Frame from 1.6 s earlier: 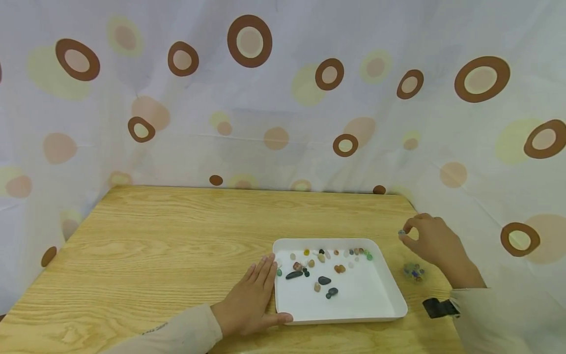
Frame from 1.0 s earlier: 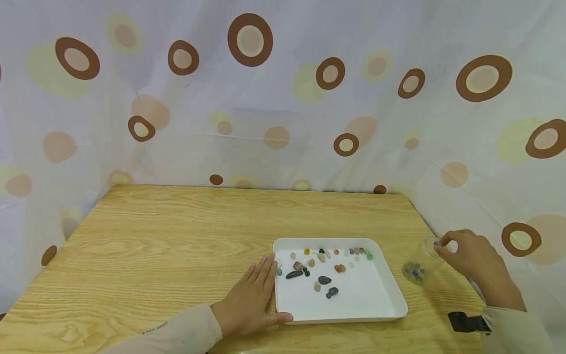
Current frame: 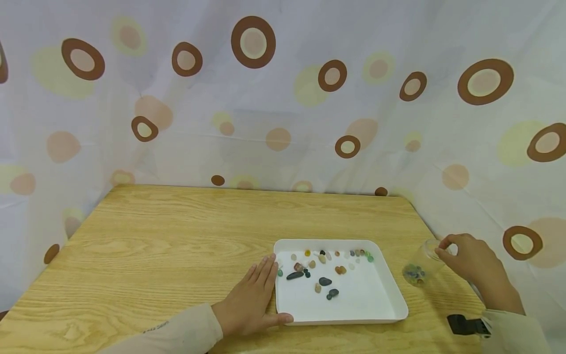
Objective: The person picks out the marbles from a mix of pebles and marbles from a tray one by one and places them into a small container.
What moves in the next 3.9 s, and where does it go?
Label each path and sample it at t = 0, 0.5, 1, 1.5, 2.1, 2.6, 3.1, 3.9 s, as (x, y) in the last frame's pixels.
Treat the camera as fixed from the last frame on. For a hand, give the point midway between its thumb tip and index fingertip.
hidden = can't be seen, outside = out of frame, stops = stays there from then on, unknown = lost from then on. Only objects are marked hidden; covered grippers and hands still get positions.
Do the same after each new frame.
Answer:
bright green marble: (371, 259) (371, 259) (371, 259) (371, 259) (370, 258) hidden hidden (407, 237)
right hand: (436, 247) (422, 239) (387, 237) (373, 255) (374, 260) (375, 261) (376, 258) (405, 237)

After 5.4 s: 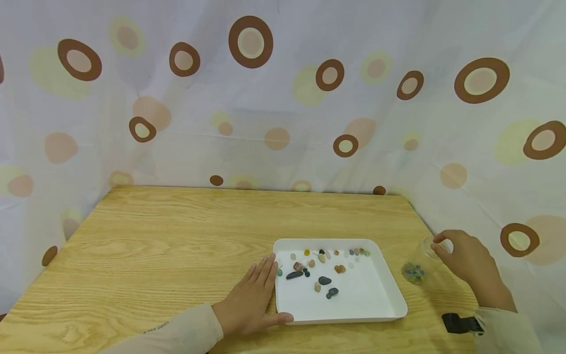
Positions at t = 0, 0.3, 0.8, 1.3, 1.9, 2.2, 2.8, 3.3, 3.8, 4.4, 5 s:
pale green marble: (367, 253) (367, 253) (367, 253) (367, 253) (367, 253) (367, 253) (367, 253) (367, 254) (380, 244) (433, 240) (435, 244)
right hand: (432, 243) (428, 239) (383, 230) (365, 245) (368, 252) (371, 255) (371, 254) (371, 254) (382, 243) (434, 239) (435, 244)

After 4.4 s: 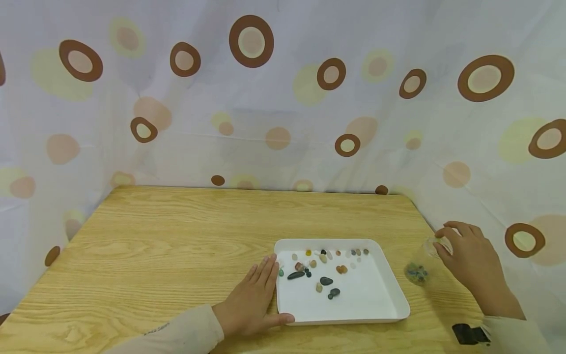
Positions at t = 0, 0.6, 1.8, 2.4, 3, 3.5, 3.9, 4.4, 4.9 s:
reddish-brown marble: (366, 252) (366, 252) (366, 252) (366, 252) (367, 251) (368, 252) (377, 247) (427, 233) (439, 241)
right hand: (437, 240) (438, 244) (406, 239) (373, 254) (370, 250) (372, 252) (380, 247) (427, 233) (440, 241)

